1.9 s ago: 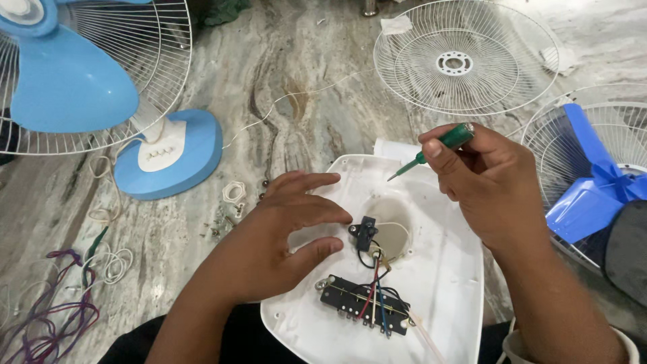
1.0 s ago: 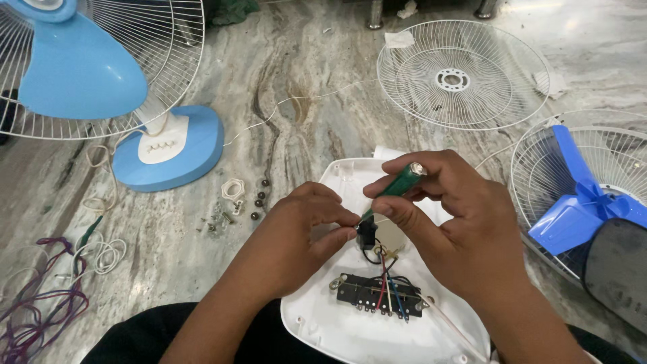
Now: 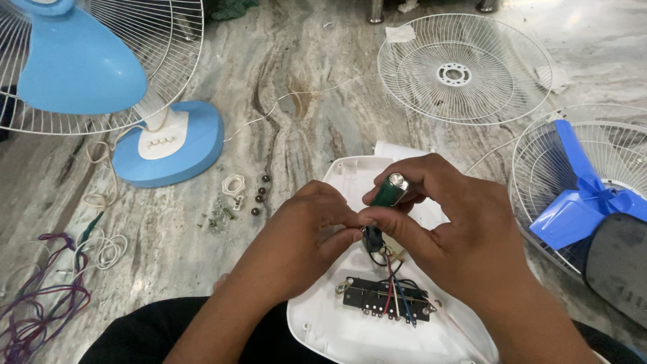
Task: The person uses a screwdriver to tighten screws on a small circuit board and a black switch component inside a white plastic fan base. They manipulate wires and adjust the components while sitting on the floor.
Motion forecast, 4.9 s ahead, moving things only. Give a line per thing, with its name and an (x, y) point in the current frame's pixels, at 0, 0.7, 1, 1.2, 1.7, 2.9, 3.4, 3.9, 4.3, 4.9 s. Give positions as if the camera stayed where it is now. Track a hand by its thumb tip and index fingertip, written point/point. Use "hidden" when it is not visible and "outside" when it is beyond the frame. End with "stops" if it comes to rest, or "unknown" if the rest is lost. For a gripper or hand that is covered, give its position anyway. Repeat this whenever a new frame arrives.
green-handled screwdriver: (386, 196) (381, 197) (369, 188) (362, 186) (371, 198) (386, 195) (377, 203) (371, 200) (368, 201) (372, 195)
left hand: (359, 240)/(364, 225) (365, 231)/(367, 220) (364, 224)/(363, 215) (358, 221)/(368, 209) (351, 222)/(363, 213) (362, 240)/(360, 223) (365, 238)/(363, 217) (361, 240)/(359, 226) (363, 238)/(363, 221) (363, 240)/(365, 221)
right hand: (365, 217)/(389, 185) (352, 223)/(384, 185) (352, 213)/(367, 158) (364, 203)/(350, 150) (350, 219)/(376, 181) (359, 215)/(373, 180) (357, 221)/(360, 171) (373, 206)/(363, 160) (354, 218)/(363, 179) (359, 209)/(381, 176)

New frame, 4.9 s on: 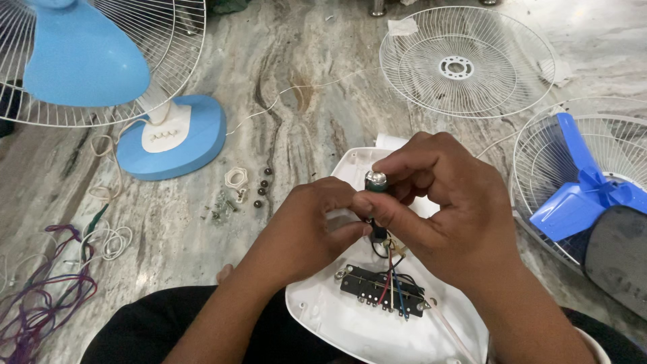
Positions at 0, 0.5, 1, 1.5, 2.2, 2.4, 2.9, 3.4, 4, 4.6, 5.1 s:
green-handled screwdriver: (375, 186) (382, 187) (388, 191) (382, 188) (381, 198) (385, 195) (382, 197) (384, 197) (382, 197) (382, 190) (379, 189)
right hand: (362, 200)/(384, 168) (381, 198)/(368, 149) (364, 203)/(388, 172) (374, 199)/(372, 156) (392, 193)/(366, 164) (408, 190)/(379, 159) (407, 192)/(374, 171) (409, 193)/(375, 171) (367, 216)/(365, 172) (365, 205)/(377, 168) (368, 201)/(369, 161)

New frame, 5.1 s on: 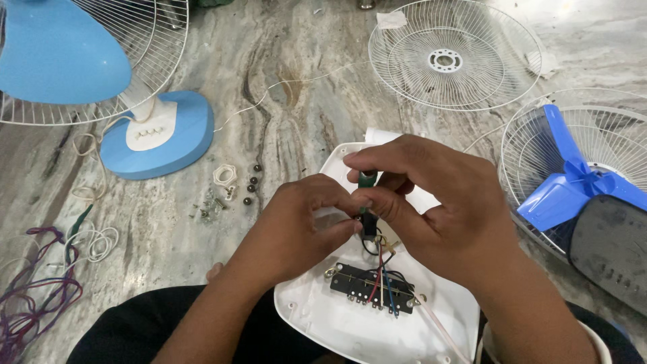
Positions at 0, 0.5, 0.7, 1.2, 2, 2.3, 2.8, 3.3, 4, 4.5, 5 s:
green-handled screwdriver: (366, 184) (370, 181) (373, 180) (370, 179) (380, 181) (361, 186) (368, 185) (377, 185) (367, 191) (373, 194) (374, 189)
right hand: (354, 196)/(354, 154) (358, 196)/(364, 148) (359, 192)/(362, 143) (366, 183)/(352, 134) (364, 193)/(376, 152) (358, 202)/(359, 154) (358, 199)/(367, 165) (349, 204)/(378, 169) (345, 201)/(347, 161) (348, 206)/(373, 177) (367, 196)/(366, 163)

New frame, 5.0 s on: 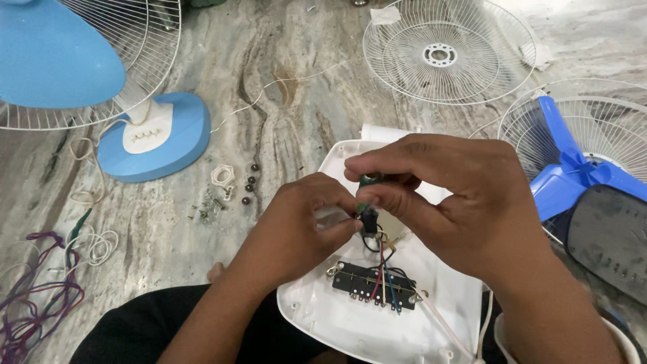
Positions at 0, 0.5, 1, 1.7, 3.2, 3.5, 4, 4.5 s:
green-handled screwdriver: (367, 187) (372, 184) (364, 191) (371, 189) (355, 212) (353, 197) (365, 196) (454, 297)
white plastic fan base: (377, 250) (380, 250) (379, 254) (379, 254) (379, 253) (379, 252) (382, 262) (418, 284)
left hand: (357, 227)/(356, 213) (359, 227)/(356, 210) (361, 235)/(364, 212) (357, 232)/(358, 218) (358, 235)/(345, 226) (361, 230)/(357, 214) (363, 241)/(366, 225) (390, 277)/(389, 267)
right hand: (361, 193)/(358, 161) (350, 199)/(355, 161) (353, 209)/(360, 169) (367, 209)/(346, 162) (354, 232)/(338, 210) (348, 218)/(345, 199) (353, 217)/(371, 204) (433, 295)/(448, 283)

